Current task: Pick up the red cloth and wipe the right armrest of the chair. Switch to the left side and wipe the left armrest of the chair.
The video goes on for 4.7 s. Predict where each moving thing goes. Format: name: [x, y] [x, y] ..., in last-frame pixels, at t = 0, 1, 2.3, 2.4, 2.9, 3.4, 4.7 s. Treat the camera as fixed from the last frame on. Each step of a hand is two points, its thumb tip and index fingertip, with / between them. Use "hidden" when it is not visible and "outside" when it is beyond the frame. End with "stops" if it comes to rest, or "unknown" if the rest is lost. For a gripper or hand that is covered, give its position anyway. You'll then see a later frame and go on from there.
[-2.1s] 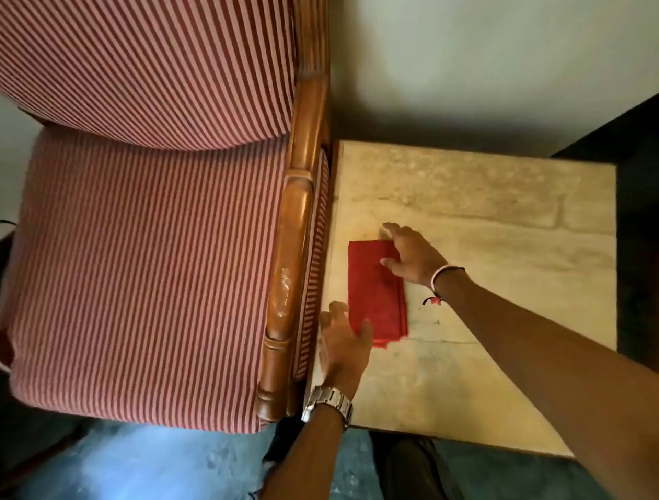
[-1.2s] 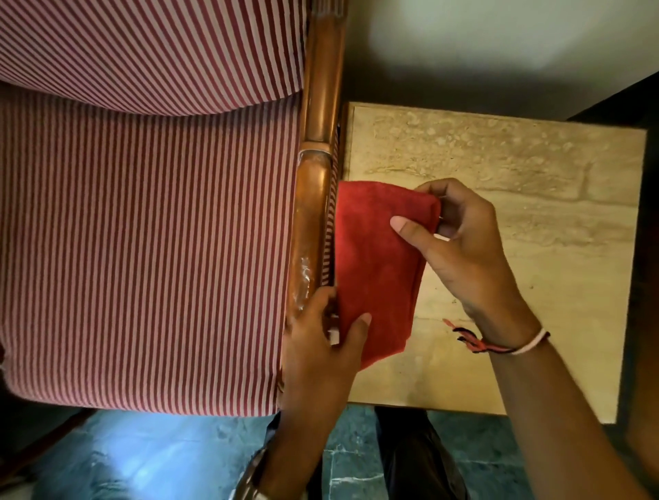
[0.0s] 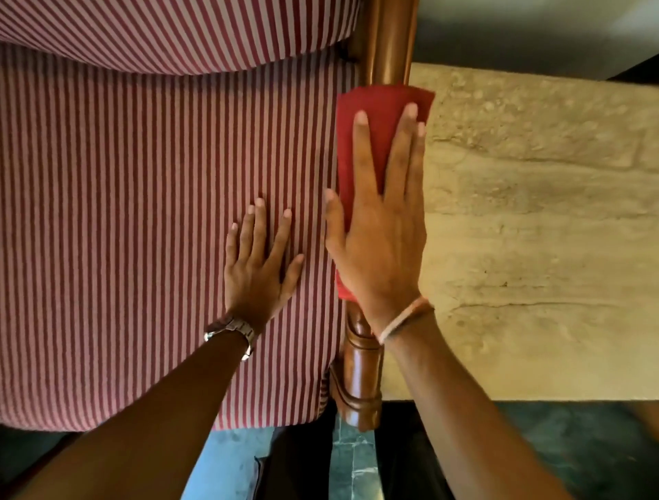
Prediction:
folded red cloth: [379, 191] [379, 217] [376, 213] [378, 186] [375, 201] [365, 219] outside
left hand: [295, 254]/[278, 215] [294, 254]/[279, 213] [291, 254]/[275, 213] [291, 254]/[276, 213] [292, 255]/[277, 213] [288, 249]/[303, 234] outside
right hand: [337, 187]/[373, 125] [339, 214]/[367, 142] [330, 218]/[358, 135] [337, 196]/[365, 107] [330, 210]/[365, 126] [330, 179]/[390, 117] outside

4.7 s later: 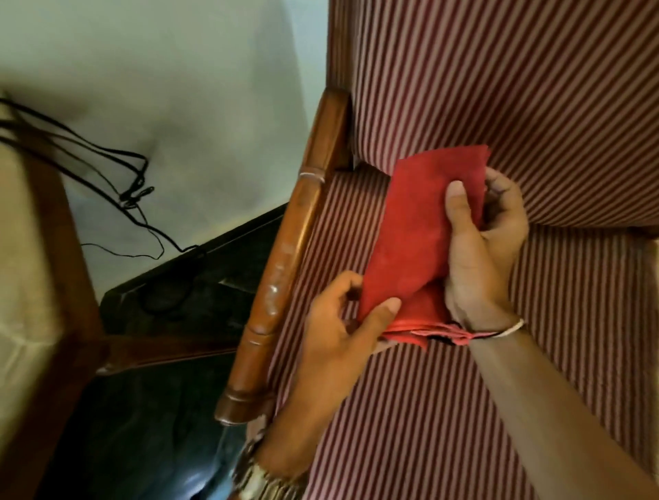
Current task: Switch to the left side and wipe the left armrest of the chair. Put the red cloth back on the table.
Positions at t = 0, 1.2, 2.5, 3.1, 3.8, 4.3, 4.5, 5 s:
folded red cloth: [422, 244] [274, 289] [291, 252] [299, 223] [279, 279] [271, 299] [272, 300] [440, 333]
left hand: [391, 302]/[382, 297] [305, 280]/[301, 239] [320, 238]/[319, 198] [326, 219]/[328, 170] [309, 275]/[312, 234] [253, 323]/[249, 289] [265, 324]/[248, 309] [434, 361]/[410, 341]
right hand: [455, 188]/[469, 176] [355, 314]/[370, 281] [353, 315]/[369, 281] [352, 315]/[369, 281] [352, 315]/[369, 280] [307, 259]/[303, 251] [289, 270]/[304, 251] [446, 290]/[473, 284]

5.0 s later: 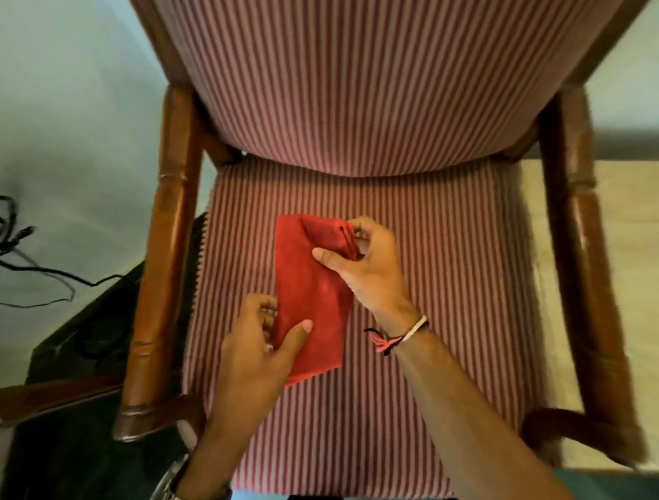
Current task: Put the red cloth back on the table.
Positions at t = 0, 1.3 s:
folded red cloth: [312, 295] [609, 311]
left hand: [309, 322]/[285, 310] [633, 337]/[587, 310]
right hand: [314, 254]/[334, 242] [625, 285]/[621, 254]

